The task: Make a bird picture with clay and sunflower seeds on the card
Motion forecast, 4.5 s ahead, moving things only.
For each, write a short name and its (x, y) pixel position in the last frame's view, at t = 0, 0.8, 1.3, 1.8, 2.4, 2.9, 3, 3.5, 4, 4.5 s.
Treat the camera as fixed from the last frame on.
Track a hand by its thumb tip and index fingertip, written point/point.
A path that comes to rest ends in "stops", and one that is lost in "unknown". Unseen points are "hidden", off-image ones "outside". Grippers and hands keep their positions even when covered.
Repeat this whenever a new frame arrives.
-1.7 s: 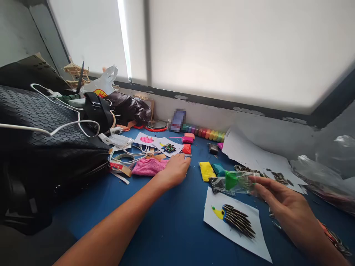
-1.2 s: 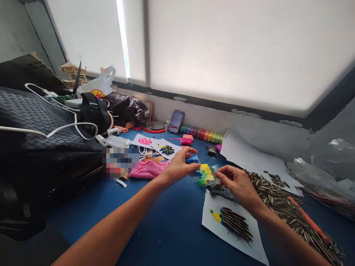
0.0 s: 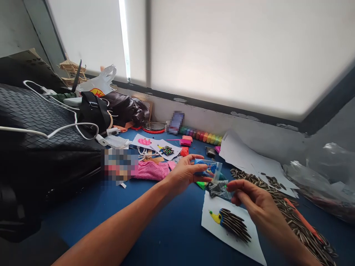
bag of blue clay: (207, 168) (220, 183) (219, 180) (216, 175) (203, 162) (212, 174) (213, 175) (216, 178) (224, 187) (223, 187)
left hand: (213, 165)/(204, 158) (226, 180)/(217, 177) (222, 175)/(215, 171) (216, 171)/(211, 166) (205, 159)/(202, 154) (221, 171)/(208, 168) (221, 172)/(208, 169) (227, 177)/(213, 173) (235, 188)/(221, 185) (235, 193)/(222, 185)
right hand: (232, 188)/(229, 192) (236, 197)/(243, 211) (251, 194)/(245, 190) (243, 192)/(252, 210) (201, 221)/(190, 211) unknown

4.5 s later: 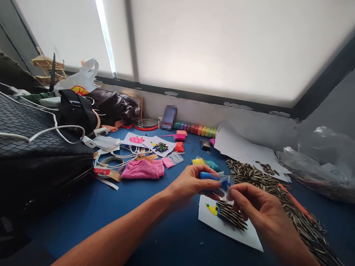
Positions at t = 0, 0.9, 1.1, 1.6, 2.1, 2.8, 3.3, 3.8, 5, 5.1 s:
bag of blue clay: (216, 182) (215, 184) (214, 183) (214, 184) (216, 185) (215, 185) (213, 186) (214, 186) (182, 174) (182, 174)
left hand: (230, 186)/(218, 177) (230, 194)/(218, 180) (232, 190)/(216, 179) (232, 187)/(218, 180) (231, 181)/(219, 185) (234, 185)/(221, 188) (236, 198)/(219, 185) (236, 201)/(220, 187) (231, 194)/(226, 190) (231, 195)/(227, 196)
right hand: (228, 190)/(227, 199) (222, 193)/(222, 202) (224, 191)/(226, 206) (227, 192)/(230, 201) (232, 193)/(236, 194) (227, 196)/(221, 184) (226, 195)/(219, 196) (227, 197)/(224, 198) (228, 194)/(221, 190) (226, 195)/(218, 190)

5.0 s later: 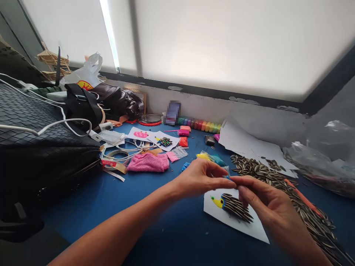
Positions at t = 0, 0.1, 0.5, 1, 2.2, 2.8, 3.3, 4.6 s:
small piece of blue clay: (227, 177) hidden hidden hidden (238, 202) (238, 216) (232, 216) (229, 217)
left hand: (238, 185)/(232, 182) (239, 186)/(234, 188) (235, 189)/(224, 187) (253, 198)/(237, 200) (216, 208)/(227, 183) (218, 223)/(221, 196) (219, 225)/(218, 198) (220, 224)/(215, 199)
right hand: (235, 185)/(228, 182) (233, 187)/(224, 182) (241, 184)/(234, 178) (246, 191)/(241, 184) (244, 205)/(241, 209) (242, 217)/(244, 223) (237, 219)/(235, 221) (236, 223)/(234, 222)

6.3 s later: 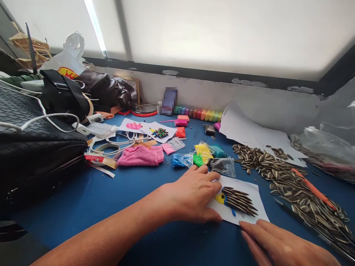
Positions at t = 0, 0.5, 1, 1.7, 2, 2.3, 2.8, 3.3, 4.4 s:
bag of blue clay: (182, 160) (196, 163) (215, 166) (243, 202) (245, 202) (245, 204) (248, 208) (248, 208) (242, 205)
left hand: (221, 223)/(217, 196) (193, 164)/(194, 163) (212, 174)/(217, 160) (246, 212)/(248, 194) (243, 211)/(248, 196) (242, 213)/(247, 196) (270, 212)/(257, 204) (268, 216)/(256, 201) (246, 201)/(245, 186)

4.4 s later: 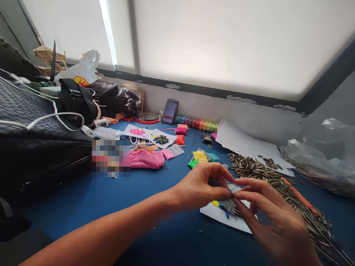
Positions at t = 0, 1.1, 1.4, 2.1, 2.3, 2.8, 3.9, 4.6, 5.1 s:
bag of blue clay: (230, 197) (187, 174) stops
small piece of blue clay: hidden hidden hidden hidden hidden (242, 198) (237, 188) (246, 193) (239, 215)
left hand: (236, 198)/(235, 186) (245, 198)/(248, 218) (250, 206)/(245, 217) (247, 196)/(242, 214) (258, 195)/(249, 222) (251, 191)/(254, 216) (246, 192)/(250, 203) (227, 194)/(230, 187) (217, 218)/(226, 190)
right hand: (238, 200)/(232, 199) (238, 201)/(235, 201) (236, 204)/(244, 208) (240, 199)/(250, 214) (235, 200)/(248, 213) (237, 202)/(239, 193) (246, 209)/(246, 208) (253, 209)/(246, 196) (249, 222)/(241, 220)

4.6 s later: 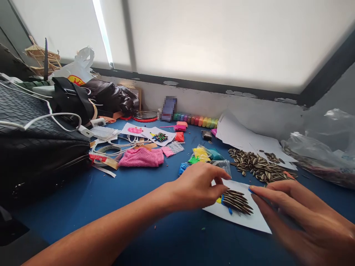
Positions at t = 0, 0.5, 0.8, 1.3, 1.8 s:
small piece of blue clay: (250, 188) (243, 211) (241, 215) hidden hidden
left hand: (229, 190)/(233, 182) (220, 215)/(228, 186) (221, 216)/(228, 188) (222, 214)/(224, 192) (221, 214)/(221, 194)
right hand: (258, 204)/(250, 191) (254, 217)/(245, 215) (250, 220)/(243, 220) (248, 217)/(242, 216) (245, 218)/(241, 219)

